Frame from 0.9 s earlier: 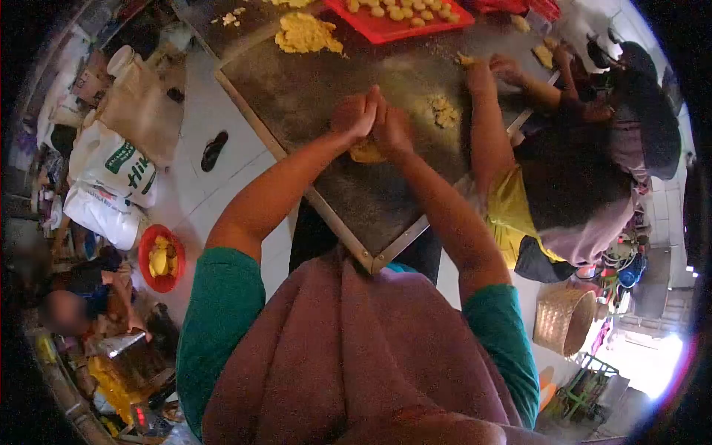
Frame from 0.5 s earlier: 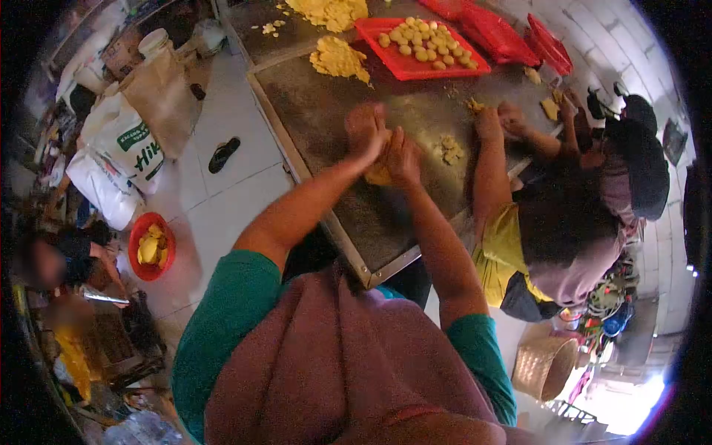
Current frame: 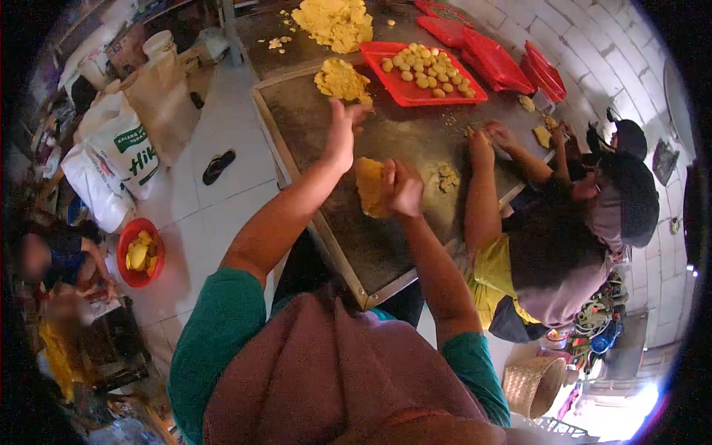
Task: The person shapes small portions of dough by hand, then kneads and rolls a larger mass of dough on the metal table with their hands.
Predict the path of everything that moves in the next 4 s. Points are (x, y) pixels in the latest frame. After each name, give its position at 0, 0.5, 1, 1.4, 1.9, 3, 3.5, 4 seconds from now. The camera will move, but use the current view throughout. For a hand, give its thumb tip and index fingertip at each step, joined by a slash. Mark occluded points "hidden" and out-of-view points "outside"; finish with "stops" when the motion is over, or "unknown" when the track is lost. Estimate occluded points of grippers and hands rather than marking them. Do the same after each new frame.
left hand: (337, 102)/(369, 108) (260, 120)/(313, 112) (289, 126)/(340, 125) (292, 150)/(336, 147) (338, 190)/(347, 176) (336, 189)/(345, 188) (144, 323)/(125, 333) (163, 387)/(140, 411)
right hand: (395, 160)/(391, 169) (423, 141)/(414, 142) (365, 169)/(368, 160) (389, 158)/(390, 151) (381, 181)/(388, 162) (438, 193)/(441, 186) (438, 206)/(439, 206) (439, 203)/(440, 203)

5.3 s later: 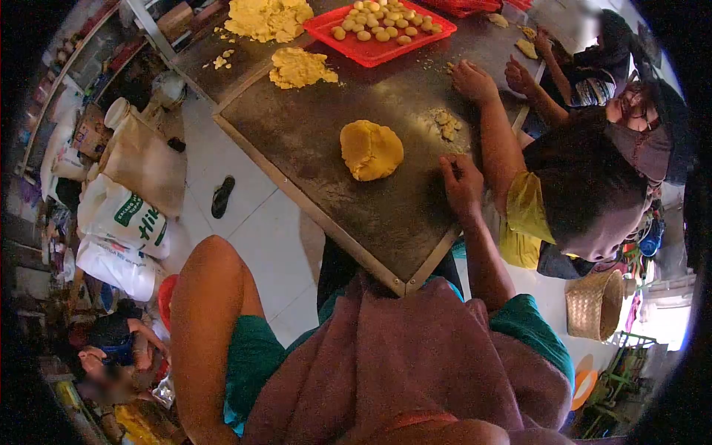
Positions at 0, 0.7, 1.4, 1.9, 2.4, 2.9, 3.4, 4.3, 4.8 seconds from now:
left hand: outside outside (169, 440)/outside (152, 421)/(113, 437) (148, 424)/(103, 435) unknown
right hand: (444, 159)/(445, 159) (443, 159)/(446, 157) (444, 160)/(447, 158) (442, 162)/(445, 160) (440, 164)/(443, 162) (482, 176)/(481, 172) (476, 208)/(473, 202) (437, 199)/(434, 196) (455, 210)/(451, 207)

